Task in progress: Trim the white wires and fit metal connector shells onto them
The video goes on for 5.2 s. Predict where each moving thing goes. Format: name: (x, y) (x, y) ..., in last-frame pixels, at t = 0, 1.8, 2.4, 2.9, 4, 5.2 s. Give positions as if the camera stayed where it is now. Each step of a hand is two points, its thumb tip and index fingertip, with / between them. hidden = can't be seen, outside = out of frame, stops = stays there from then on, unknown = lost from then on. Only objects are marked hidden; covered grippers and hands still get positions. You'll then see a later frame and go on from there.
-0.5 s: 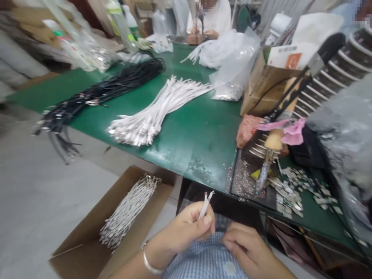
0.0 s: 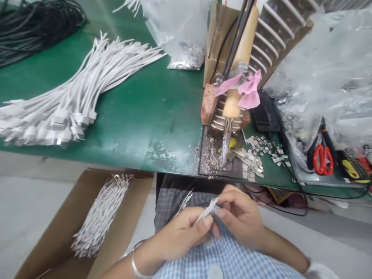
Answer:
red-handled scissors: (323, 152) (323, 152) (323, 152) (271, 230) (223, 214) (219, 220)
small bunch of white wires: (206, 212) (207, 214) (177, 188) (189, 197) (192, 199) (187, 203)
right hand: (216, 211)/(214, 205) (222, 226)/(228, 230) (316, 157)/(323, 159) (257, 235)/(254, 217) (224, 214)/(223, 216) (208, 226)/(214, 217)

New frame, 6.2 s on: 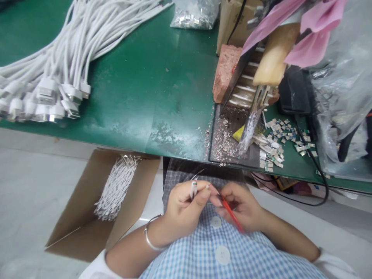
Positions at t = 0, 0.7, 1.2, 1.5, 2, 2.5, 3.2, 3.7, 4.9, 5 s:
red-handled scissors: (228, 208) (228, 200) (233, 200) (232, 199) (233, 200) (231, 201) (232, 200) (233, 200) (231, 204) (230, 204)
small bunch of white wires: (194, 190) (196, 192) (197, 196) (198, 197) (199, 198) (199, 197) stops
left hand: (210, 191)/(218, 202) (207, 192)/(218, 198) (214, 199)/(228, 206) (215, 201)/(228, 206) (217, 204)/(225, 218) (216, 202)/(228, 211) (214, 202)/(227, 208) (215, 203)/(229, 214) (215, 203)/(224, 217) (214, 202)/(224, 212)
right hand: (216, 213)/(224, 205) (225, 199)/(228, 199) (230, 201)/(232, 201) (232, 198)/(233, 201) (234, 201)/(233, 203) (228, 202)/(227, 201) (232, 199)/(229, 199) (233, 202)/(230, 201) (226, 205)/(225, 202) (225, 205)/(225, 202)

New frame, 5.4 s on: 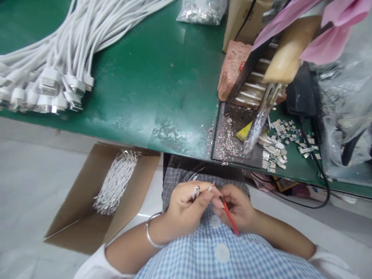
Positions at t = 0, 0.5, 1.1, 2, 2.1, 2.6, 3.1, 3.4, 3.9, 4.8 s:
red-handled scissors: (226, 208) (231, 203) (230, 202) (231, 209) (226, 200) (225, 203) (228, 203) (235, 207) (237, 221) (221, 207)
small bunch of white wires: (195, 193) (198, 192) (201, 194) (198, 186) (199, 187) (192, 181) (196, 191) (205, 221) (202, 217) (192, 188)
left hand: (213, 193)/(222, 204) (211, 192)/(221, 198) (215, 196)/(216, 213) (213, 194)/(210, 205) (210, 192)/(213, 201) (207, 187)/(213, 189) (212, 193)/(215, 199) (201, 197)/(216, 193) (216, 210)/(223, 209) (214, 196)/(215, 199)
right hand: (214, 212)/(219, 206) (224, 213)/(229, 200) (226, 209)/(227, 200) (221, 217)/(228, 210) (220, 202)/(226, 200) (216, 215)/(217, 202) (219, 205)/(224, 200) (232, 207)/(232, 205) (230, 235)/(235, 223) (215, 212)/(221, 206)

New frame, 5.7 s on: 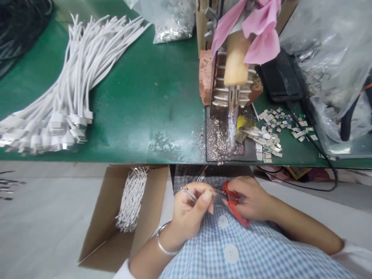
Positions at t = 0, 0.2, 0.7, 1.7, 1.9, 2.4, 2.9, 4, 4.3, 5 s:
red-handled scissors: (231, 200) (232, 199) (239, 211) (229, 204) (234, 201) (236, 201) (239, 226) (239, 209) (239, 210) (238, 212)
small bunch of white wires: (191, 195) (191, 195) (191, 196) (187, 203) (194, 224) (200, 229) (193, 233) (194, 210) stops
left hand: (208, 193)/(214, 197) (210, 194)/(215, 197) (210, 199)/(213, 203) (208, 197)/(212, 200) (206, 203)/(218, 198) (207, 204)/(218, 197) (219, 220)/(222, 224) (215, 204)/(222, 206) (216, 206)/(223, 210) (218, 206)/(226, 210)
right hand: (225, 198)/(233, 201) (223, 197)/(233, 201) (230, 232)/(237, 223) (222, 203)/(231, 206) (230, 199)/(238, 204) (234, 196)/(239, 203) (231, 226)/(245, 228) (235, 203)/(241, 211) (231, 205)/(241, 212) (229, 208)/(245, 217)

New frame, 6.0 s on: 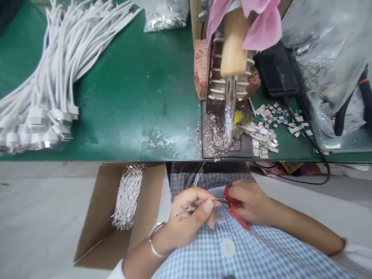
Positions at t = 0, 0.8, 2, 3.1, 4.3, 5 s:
red-handled scissors: (232, 205) (232, 213) (230, 199) (231, 198) (223, 209) (234, 203)
small bunch of white wires: (187, 210) (185, 202) (184, 199) (187, 202) (180, 203) (196, 231)
left hand: (211, 204)/(218, 206) (208, 201)/(216, 201) (204, 193)/(213, 196) (208, 198)/(216, 200) (202, 194)/(211, 195) (199, 204)/(210, 200)
right hand: (227, 199)/(237, 209) (217, 215)/(230, 213) (218, 203)/(230, 200) (225, 193)/(231, 201) (206, 213)/(220, 209) (231, 197)/(236, 205)

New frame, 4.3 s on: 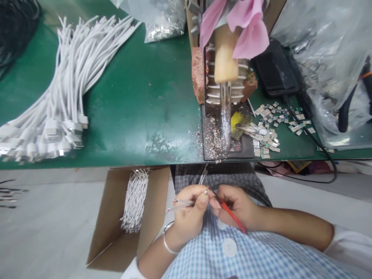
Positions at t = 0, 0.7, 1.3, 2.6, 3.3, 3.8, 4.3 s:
red-handled scissors: (227, 210) (238, 203) (230, 207) (244, 202) (248, 203) (243, 202) (243, 199)
small bunch of white wires: (184, 204) (200, 232) (182, 205) (203, 207) (212, 209) (215, 206) (202, 197)
left hand: (205, 195)/(214, 196) (203, 205)/(213, 201) (206, 197)/(212, 194) (228, 213)/(235, 232) (235, 216)/(240, 241) (232, 209)/(232, 224) (205, 186)/(211, 196)
right hand: (210, 214)/(224, 210) (235, 197)/(240, 205) (213, 216)/(226, 209) (234, 213)/(243, 202) (239, 205)/(244, 204) (237, 197)/(244, 203) (231, 203)/(248, 202)

